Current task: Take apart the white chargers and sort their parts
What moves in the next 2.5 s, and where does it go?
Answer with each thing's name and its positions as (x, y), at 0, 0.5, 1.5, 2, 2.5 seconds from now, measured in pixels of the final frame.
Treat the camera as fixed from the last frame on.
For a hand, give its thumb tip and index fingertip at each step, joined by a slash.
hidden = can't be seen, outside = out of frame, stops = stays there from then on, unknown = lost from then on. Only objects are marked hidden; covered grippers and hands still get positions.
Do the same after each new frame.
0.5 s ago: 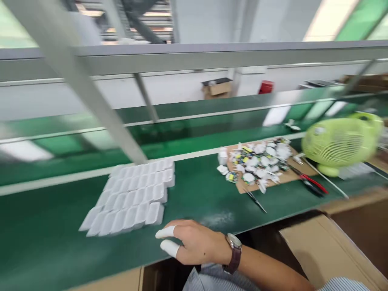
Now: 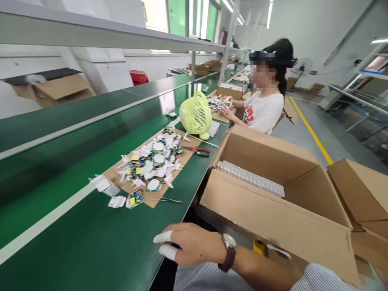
large open cardboard carton: (276, 194) (276, 194) (276, 194) (284, 180) (289, 194)
right hand: (161, 253)/(150, 243) (211, 200)/(199, 194) (152, 252)/(140, 250) (255, 194)/(261, 187) (250, 197)/(255, 195)

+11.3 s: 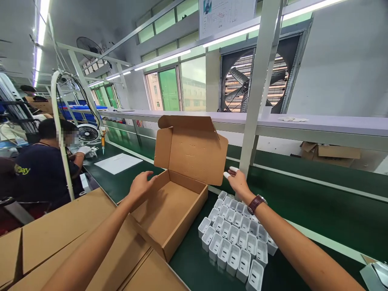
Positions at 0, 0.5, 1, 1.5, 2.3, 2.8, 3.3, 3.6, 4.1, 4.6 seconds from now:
flat cardboard box with hinged lid: (176, 198) (208, 185) stops
white plastic charger shell: hidden hidden hidden hidden (281, 229) (341, 290) (343, 288) (345, 289) outside outside
left hand: (161, 179)/(156, 175) (191, 227)/(188, 212) (284, 239)/(268, 211) outside/(370, 227) (285, 241)/(279, 232) outside outside/(332, 265) outside/(335, 267) outside/(332, 265) outside/(332, 262)
right hand: (223, 172)/(226, 167) (374, 288)/(358, 267) unknown

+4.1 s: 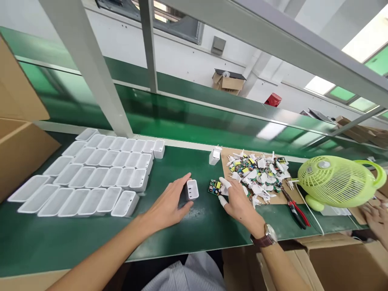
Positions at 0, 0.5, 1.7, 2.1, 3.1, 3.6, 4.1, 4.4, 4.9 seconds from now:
charger circuit board with white plug cap: (215, 188) (213, 189) (204, 198) (201, 197) (201, 196) stops
left hand: (190, 201)/(190, 175) (187, 201)/(190, 173) (195, 204)/(195, 185) stops
right hand: (224, 195)/(219, 178) (220, 199)/(219, 180) (213, 211)/(212, 191) (211, 208)/(208, 188) (209, 207)/(207, 189) (210, 206)/(208, 187) stops

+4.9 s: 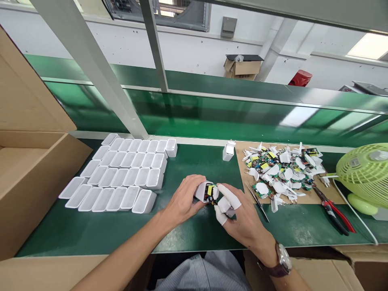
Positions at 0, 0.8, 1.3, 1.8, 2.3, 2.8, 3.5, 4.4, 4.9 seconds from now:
white plastic charger shell: (202, 192) (205, 194) (205, 191) (206, 189) (209, 191) (207, 191) (202, 191) (208, 192) (211, 193)
charger circuit board with white plug cap: (212, 193) (214, 197) (205, 183) (199, 189) (197, 195) (196, 194) (196, 192) (215, 179) (213, 188)
left hand: (208, 199)/(207, 181) (210, 204)/(209, 183) (203, 187)/(205, 171) (207, 198)/(199, 167) (204, 195)/(204, 189) (204, 194)/(200, 192) (207, 198)/(200, 181) (211, 207)/(203, 180) (205, 192)/(207, 180)
right hand: (223, 204)/(220, 185) (219, 203)/(216, 185) (214, 199)/(205, 189) (213, 197)/(204, 189) (212, 197)/(205, 186) (212, 198)/(205, 187) (211, 197)/(204, 185) (217, 193)/(212, 185) (207, 204)/(213, 176)

